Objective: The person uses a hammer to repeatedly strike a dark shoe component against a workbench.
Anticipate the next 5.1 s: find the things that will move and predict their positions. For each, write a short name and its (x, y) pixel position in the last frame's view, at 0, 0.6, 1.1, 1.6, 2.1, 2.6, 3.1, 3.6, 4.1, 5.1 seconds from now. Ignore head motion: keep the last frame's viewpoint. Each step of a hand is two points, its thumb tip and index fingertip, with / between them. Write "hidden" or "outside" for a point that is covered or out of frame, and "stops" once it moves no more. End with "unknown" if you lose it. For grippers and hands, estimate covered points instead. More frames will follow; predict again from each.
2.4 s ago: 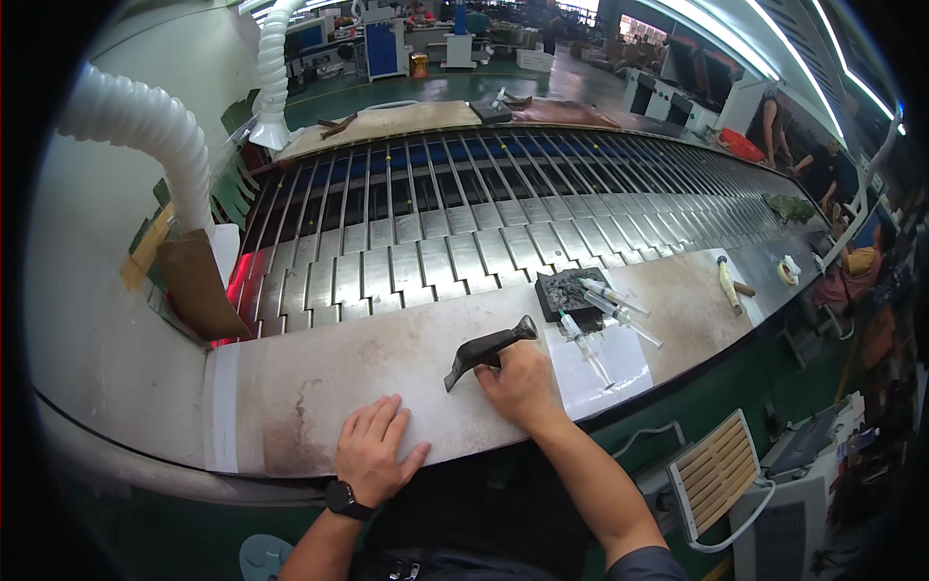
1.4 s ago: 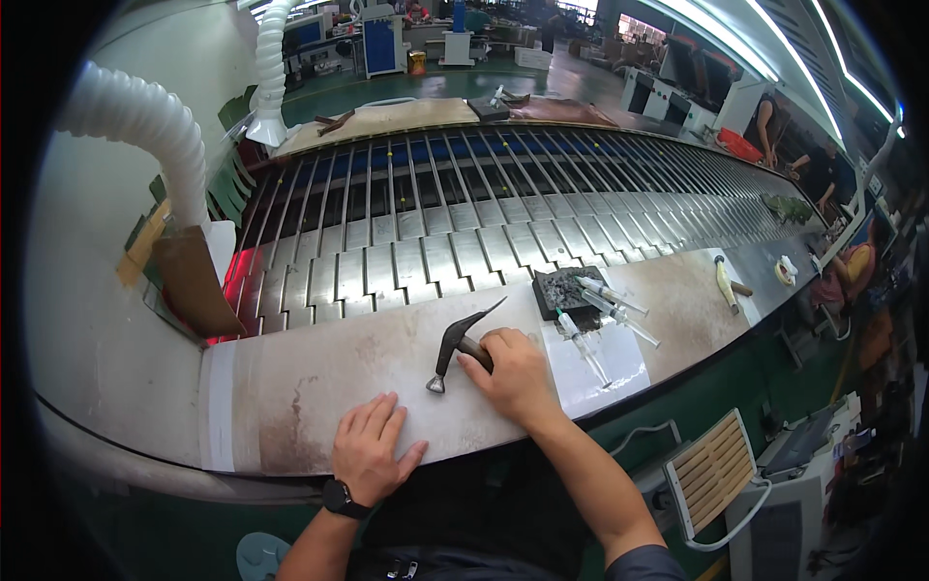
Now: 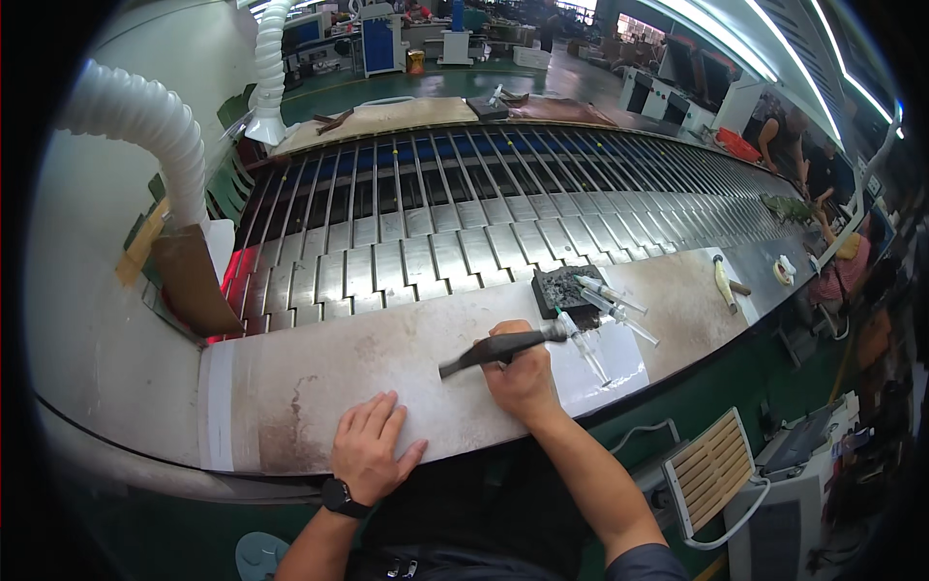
dark metal cobbler's hammer: (495, 349) (452, 346) (501, 359) (430, 349) (477, 353) (426, 392) (437, 352) (436, 352) (435, 352) (430, 357)
left hand: (419, 439)/(400, 407) (416, 440)/(399, 407) (417, 437)/(399, 405) (402, 443)/(386, 408) (403, 440)/(390, 407) (400, 441)/(388, 408) (398, 439)/(383, 408) (397, 441)/(381, 409) (396, 441)/(381, 409) (385, 448)/(369, 414)
right hand: (483, 343)/(492, 334) (465, 359)/(478, 349) (481, 343)/(496, 334) (458, 361)/(470, 347) (470, 340)/(489, 337) (445, 368)/(455, 356) (455, 356)/(468, 345) unknown

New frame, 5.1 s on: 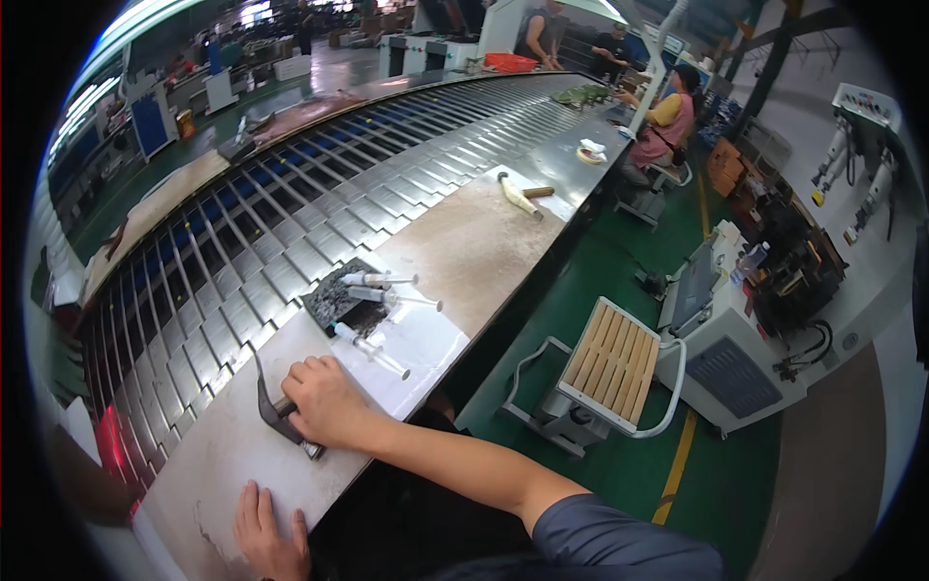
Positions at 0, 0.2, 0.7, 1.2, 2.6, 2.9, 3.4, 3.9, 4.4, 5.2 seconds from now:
dark metal cobbler's hammer: (274, 414) (285, 410) (293, 400) stops
left hand: (295, 512)/(263, 491) (288, 509)/(267, 492) (325, 573)/(348, 555) unknown
right hand: (292, 411)/(294, 392) (300, 406)/(300, 389) (306, 397)/(301, 384) (307, 394)/(305, 380) (301, 398)/(297, 382) stops

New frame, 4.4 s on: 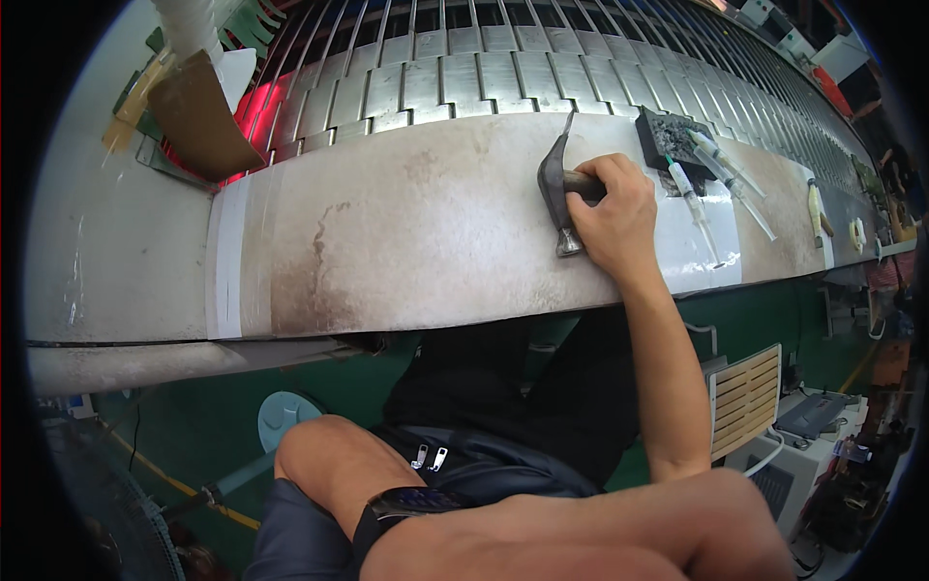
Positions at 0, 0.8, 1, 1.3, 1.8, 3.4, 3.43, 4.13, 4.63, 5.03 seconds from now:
dark metal cobbler's hammer: (559, 180) (555, 179) (559, 179) (546, 189) (542, 185) (496, 191) (492, 191) (498, 195) (497, 196) (492, 203)
right hand: (573, 188)/(580, 174) (571, 188)/(577, 174) (575, 187)/(581, 173) (565, 197)/(574, 182) (553, 194)/(566, 180) (525, 210)/(544, 194) stops

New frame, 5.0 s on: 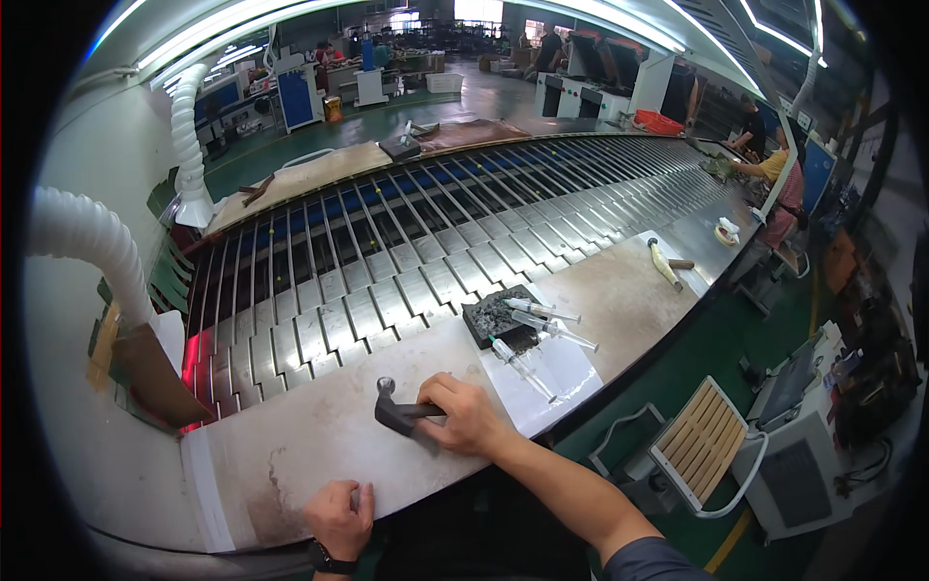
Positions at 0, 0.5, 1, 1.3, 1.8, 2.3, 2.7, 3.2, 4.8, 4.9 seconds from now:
dark metal cobbler's hammer: (393, 413) (395, 408) (442, 402) (398, 406) (419, 394) (422, 449) (411, 399) (430, 397) (409, 425) (404, 430)
left hand: (366, 484)/(356, 486) (366, 485)/(356, 487) (364, 488)/(355, 489) (365, 488)/(354, 490) (361, 489)/(351, 491) (359, 490)/(350, 492) (359, 492)/(348, 493) (359, 494)/(348, 496) (351, 501)/(340, 502) (351, 501)/(340, 502)
right hand: (418, 413)/(426, 398) (413, 414)/(425, 398) (425, 388)/(439, 386) (417, 411)/(424, 396) (420, 391)/(434, 382) (407, 416)/(418, 408) (422, 401)/(433, 393) (419, 399)/(434, 389) (409, 415)/(418, 405) (410, 419)/(418, 407)

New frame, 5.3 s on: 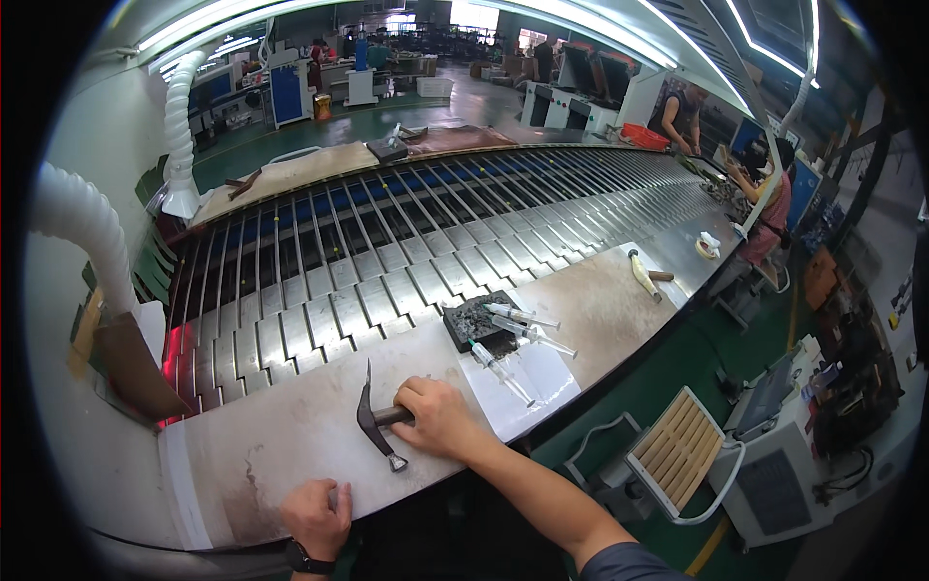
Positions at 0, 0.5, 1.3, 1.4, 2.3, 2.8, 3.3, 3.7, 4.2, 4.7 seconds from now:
dark metal cobbler's hammer: (373, 418) (427, 400) (392, 379) (368, 393) (358, 414) (432, 414) (383, 414) (354, 404) (365, 388) (354, 476)
left hand: (342, 485)/(332, 486) (343, 487)/(332, 488) (339, 491)/(328, 492) (338, 492)/(328, 492) (328, 490)/(320, 493) (334, 493)/(324, 496) (333, 495)/(324, 498) (326, 497)/(314, 495) (321, 497)/(310, 496) (318, 499)/(307, 498)
right hand: (394, 421)/(403, 404) (403, 395)/(423, 393) (392, 399)/(406, 392) (385, 410)/(402, 400) (383, 420)/(393, 402) (399, 393)/(415, 396) (395, 420)/(402, 407) (381, 413)/(390, 401) (378, 404)/(393, 397) (357, 440)/(377, 427)

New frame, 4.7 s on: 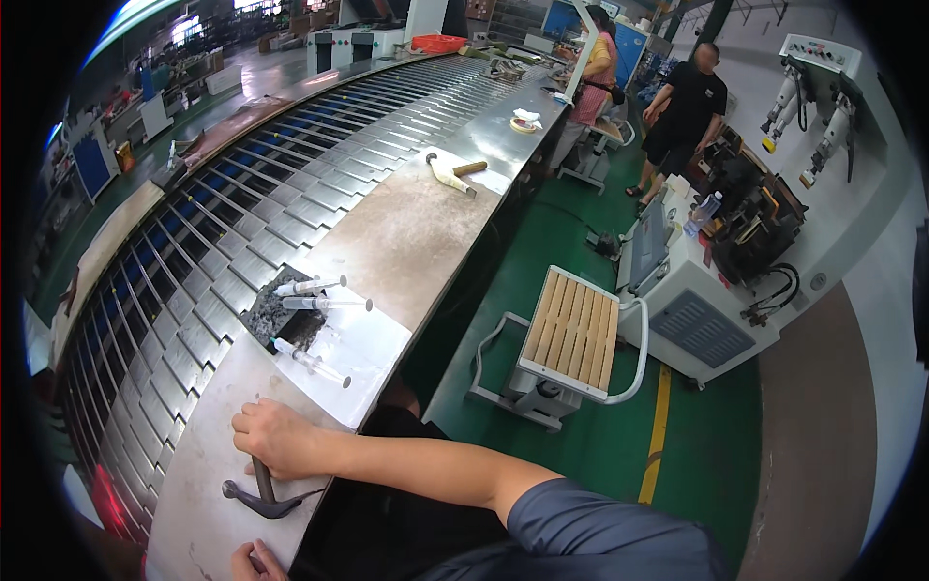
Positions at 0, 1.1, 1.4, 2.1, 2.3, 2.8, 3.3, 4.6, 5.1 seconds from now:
dark metal cobbler's hammer: (269, 503) (227, 470) (214, 472) (244, 482) (276, 460) (263, 451) (245, 449) (233, 465) (228, 468)
right hand: (252, 468)/(258, 447) (255, 461)/(253, 441) (246, 470)/(248, 446) (250, 462)/(250, 448) (249, 441)/(265, 434) (257, 446)/(260, 437) (254, 447)/(255, 434) (252, 462)/(252, 444) (250, 468)/(249, 450)

